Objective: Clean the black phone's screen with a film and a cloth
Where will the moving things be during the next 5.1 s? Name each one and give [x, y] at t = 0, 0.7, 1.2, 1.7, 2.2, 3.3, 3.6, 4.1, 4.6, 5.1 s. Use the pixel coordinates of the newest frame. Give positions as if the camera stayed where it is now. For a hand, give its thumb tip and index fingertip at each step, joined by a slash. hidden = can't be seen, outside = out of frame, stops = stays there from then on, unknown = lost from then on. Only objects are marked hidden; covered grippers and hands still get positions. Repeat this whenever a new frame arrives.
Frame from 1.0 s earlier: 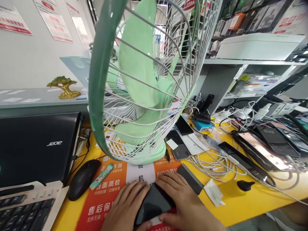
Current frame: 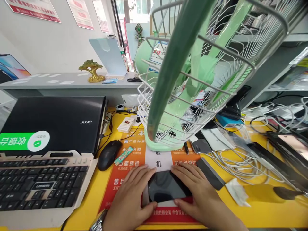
black felt-edged squeegee: [211, 174] [211, 174] [211, 174] [211, 174] [207, 173] [199, 179] [183, 179] [168, 181] [172, 182] [188, 181]
left hand: [146, 200]/[155, 171] [147, 199]/[156, 170] [147, 198]/[156, 171] [154, 204]/[162, 192] [156, 201]/[162, 192] [156, 202]/[161, 191] [154, 201]/[161, 191] [156, 200]/[161, 189] stops
right hand: [181, 196]/[170, 171] [183, 195]/[172, 170] [182, 194]/[172, 171] [181, 196]/[171, 178] [209, 175]/[209, 163] [195, 175]/[207, 193] [181, 177]/[186, 187] [174, 178]/[180, 189] [177, 179]/[182, 191] [187, 179]/[194, 193]

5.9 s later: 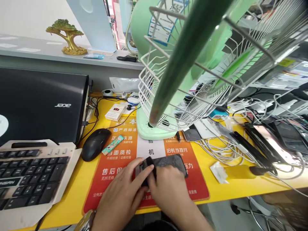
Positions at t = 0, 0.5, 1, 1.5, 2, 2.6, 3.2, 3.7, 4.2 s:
translucent screen film: [163, 165] [163, 165] [163, 165] [163, 165] [163, 165] [163, 165] [163, 165] [168, 167] [171, 167]
black felt-edged squeegee: [148, 167] [144, 166] [141, 165] [163, 164] [159, 166] [186, 162] [200, 159] [197, 159] [200, 160]
left hand: [139, 183]/[151, 165] [137, 180]/[149, 160] [135, 180]/[149, 160] [141, 182]/[154, 165] [142, 182]/[153, 165] [143, 182]/[154, 166] [163, 180]/[164, 167] [177, 180]/[177, 171] [177, 174]/[178, 168]
right hand: [157, 168]/[160, 178] [150, 167]/[154, 176] [146, 169]/[149, 176] [168, 162]/[172, 173] [166, 165]/[170, 174] [183, 159]/[189, 171] [202, 160]/[204, 166] [193, 165]/[194, 151] [188, 174]/[187, 159]

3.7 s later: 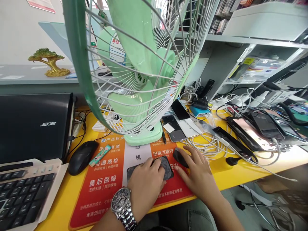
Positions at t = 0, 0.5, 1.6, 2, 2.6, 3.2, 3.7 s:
translucent screen film: [152, 169] [153, 170] [176, 210] hidden hidden hidden hidden
right hand: [176, 164]/[177, 151] [172, 174]/[170, 159] [187, 220]/[178, 193] unknown

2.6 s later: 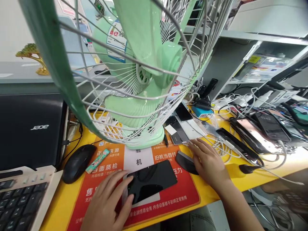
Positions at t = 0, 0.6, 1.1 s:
left hand: [128, 194]/[131, 178] [135, 197]/[133, 174] [127, 200]/[125, 175]
right hand: [195, 153]/[187, 145] [215, 184]/[211, 174] [208, 178]/[205, 173]

